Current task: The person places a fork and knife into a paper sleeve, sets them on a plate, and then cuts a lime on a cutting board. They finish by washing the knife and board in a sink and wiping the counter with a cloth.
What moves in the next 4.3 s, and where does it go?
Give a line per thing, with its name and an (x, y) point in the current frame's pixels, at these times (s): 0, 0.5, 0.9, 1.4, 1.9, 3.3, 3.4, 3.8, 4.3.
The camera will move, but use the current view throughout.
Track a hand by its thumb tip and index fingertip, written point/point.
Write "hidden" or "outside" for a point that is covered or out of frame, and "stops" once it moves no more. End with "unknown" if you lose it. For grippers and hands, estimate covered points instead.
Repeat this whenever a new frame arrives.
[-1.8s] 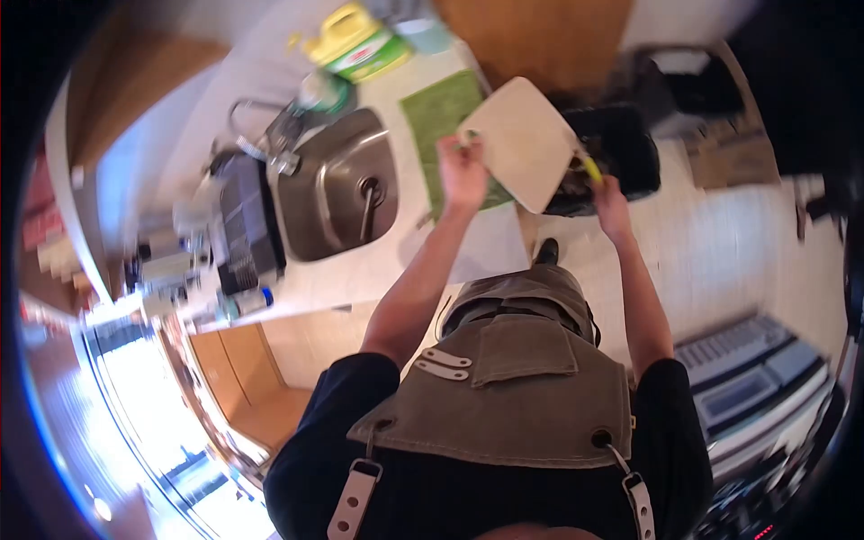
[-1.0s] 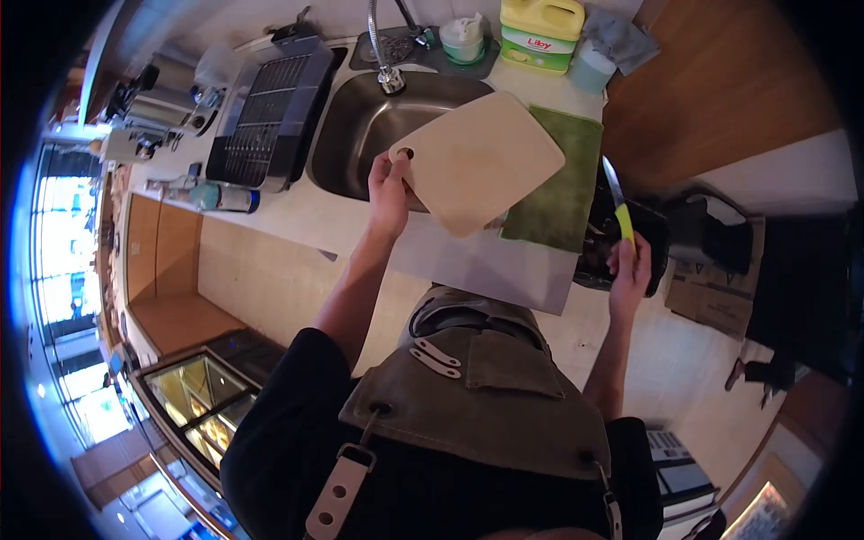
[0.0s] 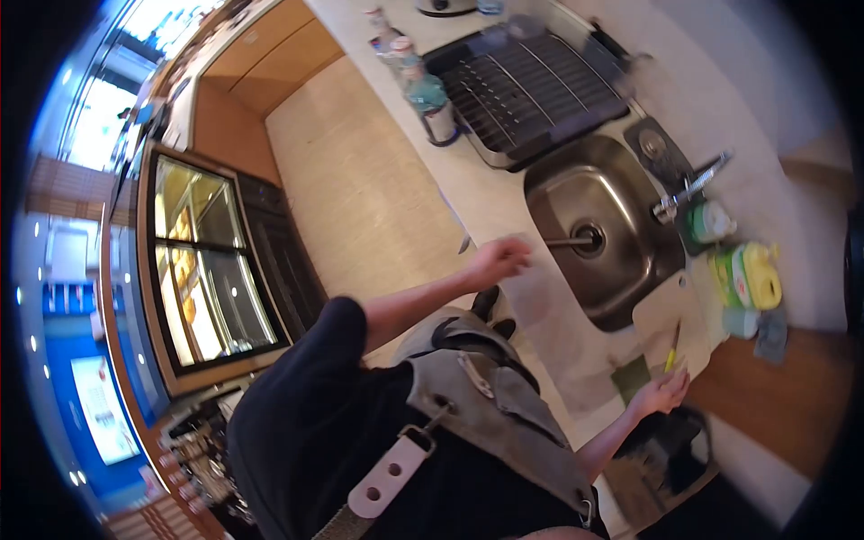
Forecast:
clear syrup bottle: (389, 47) (389, 47) (381, 59) (304, 174) (304, 427) (145, 453) (140, 453) (151, 449) (156, 444)
blue syrup bottle: (429, 103) (429, 103) (435, 105) (463, 106) (299, 230) (318, 288) (319, 291) (336, 290) (338, 297)
left hand: (525, 257)/(528, 253) (345, 117)/(353, 110) (404, 27)/(401, 28) (309, 165)/(305, 178) (272, 416)/(284, 421) unknown
right hand: (676, 374)/(688, 368) (445, 124)/(452, 101) (385, 62)/(402, 69) (425, 75)/(425, 62) (245, 253)/(254, 245) unknown

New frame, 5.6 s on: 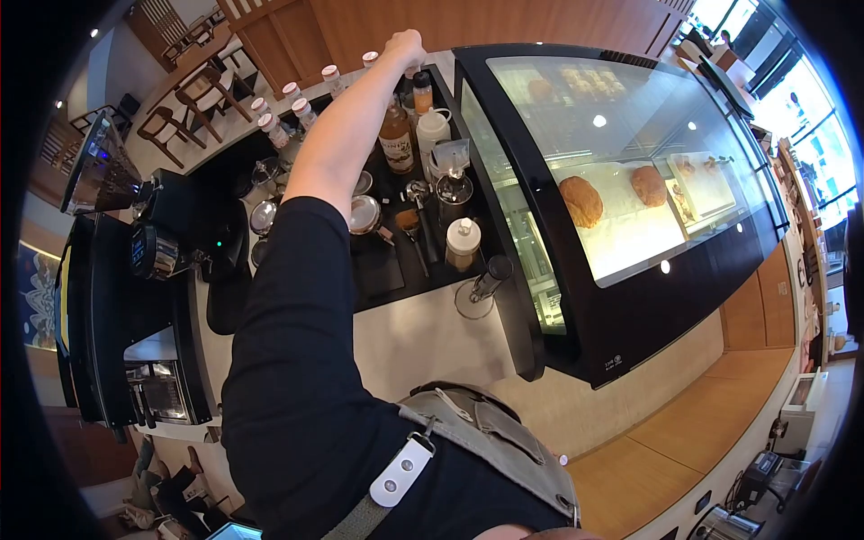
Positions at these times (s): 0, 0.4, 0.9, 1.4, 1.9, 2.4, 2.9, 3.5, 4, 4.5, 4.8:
blue syrup bottle: (562, 460) (581, 488) (538, 518) (425, 284) (326, 125) (340, 127) (352, 136) stops
left hand: (423, 60)/(412, 53) (403, 10)/outside (449, 417)/(477, 393) (350, 275)/(380, 276) (388, 336)/(389, 340) (388, 336)/(391, 336) (388, 328)/(390, 328) (389, 325)/(390, 325) (392, 323)/(393, 322) (395, 328)/(395, 336) (462, 389)/(446, 391)
right hand: (545, 448)/(547, 454) (595, 473)/(593, 483) outside (334, 245)/(365, 283) (284, 60)/(298, 76) (302, 71)/(316, 85) (320, 57)/(324, 71) (373, 73)/(381, 86) (367, 78)/(377, 87) (385, 413)/(404, 419) (566, 501)/(560, 496)

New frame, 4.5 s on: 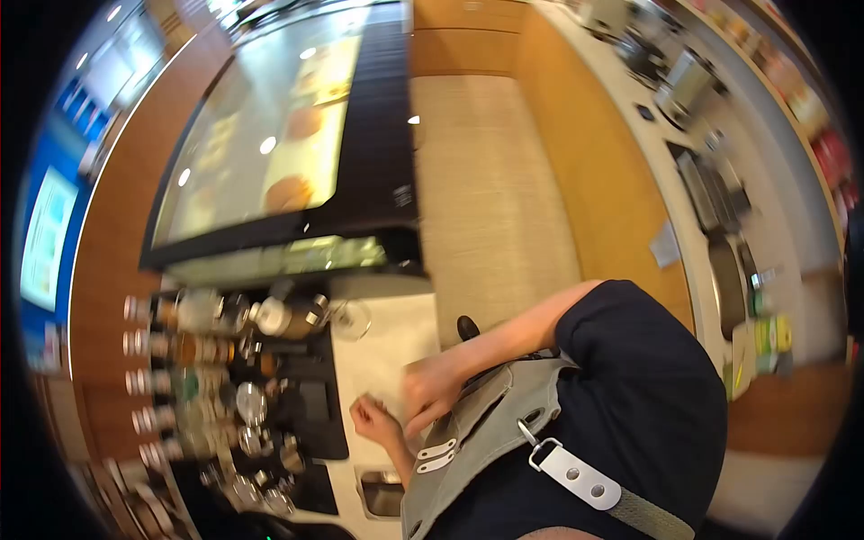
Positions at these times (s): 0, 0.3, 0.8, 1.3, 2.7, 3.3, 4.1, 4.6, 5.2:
small black digital scale: (645, 112) (645, 112) (645, 112) (645, 112) (645, 112) (642, 106) (604, 43) stops
left hand: (361, 398)/(369, 401) (429, 348)/(429, 363) (518, 242)/(507, 237) (530, 214)/(522, 219) (535, 73)/(532, 77) (487, 54)/(486, 58) (500, 44)/(502, 48) (525, 40)/(525, 43) (574, 36)/(585, 38)
right hand: (416, 430)/(432, 413) (590, 254)/(584, 260) (583, 308)/(579, 313) (643, 134)/(646, 129) (642, 114)/(647, 113) (633, 98)/(649, 107) (598, 40)/(610, 42) (598, 39)/(611, 43) (579, 38)/(589, 42)

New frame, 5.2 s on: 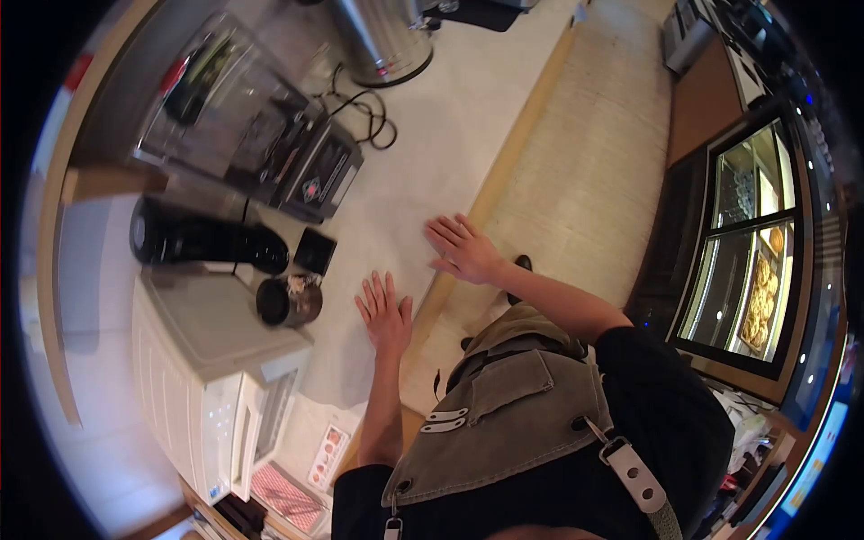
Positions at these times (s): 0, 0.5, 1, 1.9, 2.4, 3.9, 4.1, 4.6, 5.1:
left hand: (407, 299)/(386, 275) (500, 119)/(487, 95) (553, 62)/(547, 40) (587, 0)/outside outside outside outside outside outside
right hand: (438, 261)/(432, 228) (644, 275)/(642, 275) (617, 241)/(614, 242) (653, 115)/(652, 119) (664, 56)/(662, 58) outside outside outside outside

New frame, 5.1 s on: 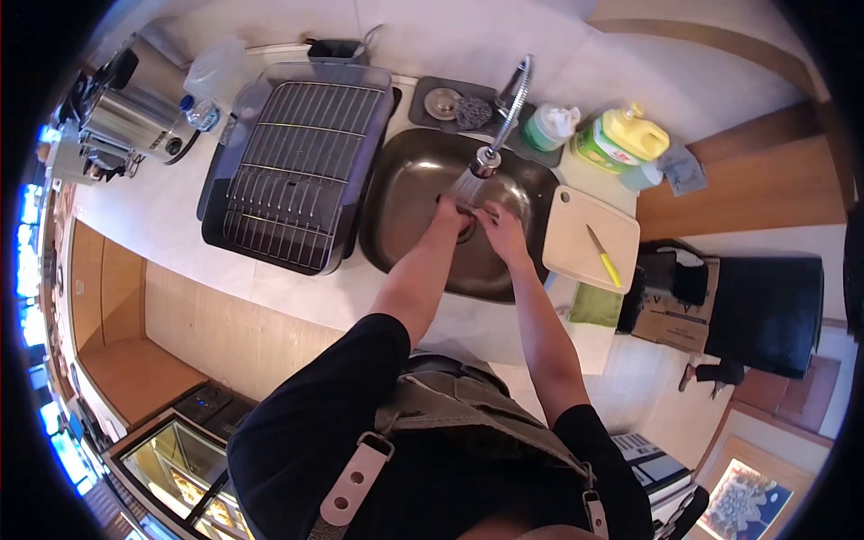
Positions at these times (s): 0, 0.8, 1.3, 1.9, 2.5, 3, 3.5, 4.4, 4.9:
yellow-handled knife: (603, 256) (603, 256) (603, 256) (603, 256) (603, 256) (603, 256) (601, 245) (470, 210) (473, 212)
steel muddler with black tip: (463, 209) (473, 222) (479, 230) (454, 201) outside (334, 34) stops
left hand: (453, 194)/(464, 190) (474, 189)/(482, 195) (485, 178)/(487, 187) (457, 204)/(457, 189) outside (335, 17)/(324, 7) (371, 63)/(372, 52) (460, 196)/(466, 195) (461, 187)/(471, 190)
right hand: (480, 213)/(488, 204) (472, 205)/(466, 201) (473, 262)/(484, 226) (464, 222)/(456, 212) (478, 228)/(470, 222) (564, 241)/(564, 230) (601, 258)/(607, 248) (472, 217)/(468, 222) (476, 225)/(486, 215)

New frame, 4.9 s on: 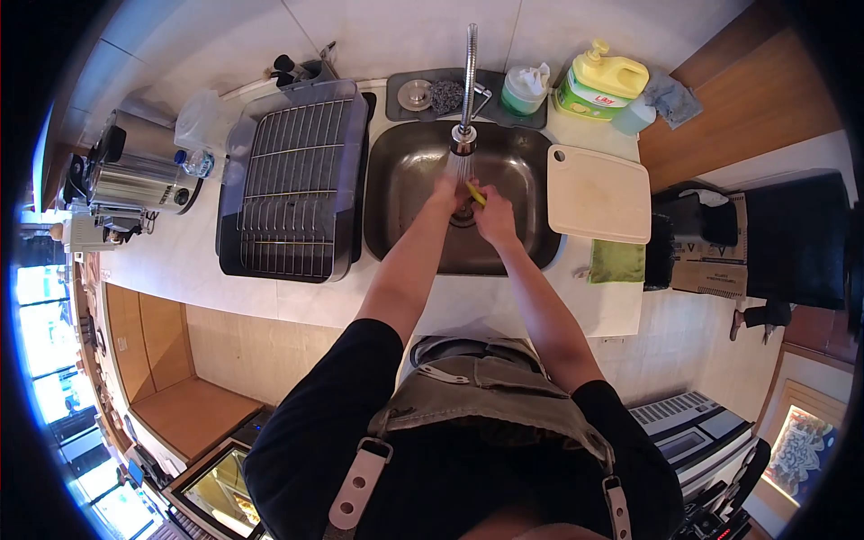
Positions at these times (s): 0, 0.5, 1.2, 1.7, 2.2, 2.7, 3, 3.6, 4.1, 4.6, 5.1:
beige cutting board: (598, 194) (598, 194) (598, 194) (598, 194) (598, 194) (598, 194) (598, 194) (599, 190) (473, 189) (458, 196) (470, 184)
yellow-handled knife: (473, 192) (470, 192) (471, 191) (387, 156) (235, 110) (282, 70) (270, 83) stops
chrome flexible faucet: (470, 84) (470, 84) (470, 84) (470, 84) (470, 84) (470, 84) (470, 84) (470, 84) (470, 84) (466, 82) (489, 81)
left hand: (457, 170)/(468, 171) (448, 168)/(460, 165) (460, 173)/(466, 174) (429, 188)/(423, 185) (237, 113)/(225, 102) (273, 73)/(261, 61) (281, 104)/(271, 100) (542, 179)/(544, 177) (413, 189)/(413, 184) (411, 194)/(412, 192) (442, 195)/(426, 189)
right hand: (474, 203)/(482, 192) (472, 205)/(480, 191) (472, 194)/(470, 182) (469, 181)/(462, 176) (512, 198)/(501, 190) (574, 237)/(570, 223) (640, 235)/(643, 227) (644, 222)/(654, 216) (528, 213)/(541, 184) (442, 135)/(449, 119) (455, 199)/(456, 182)

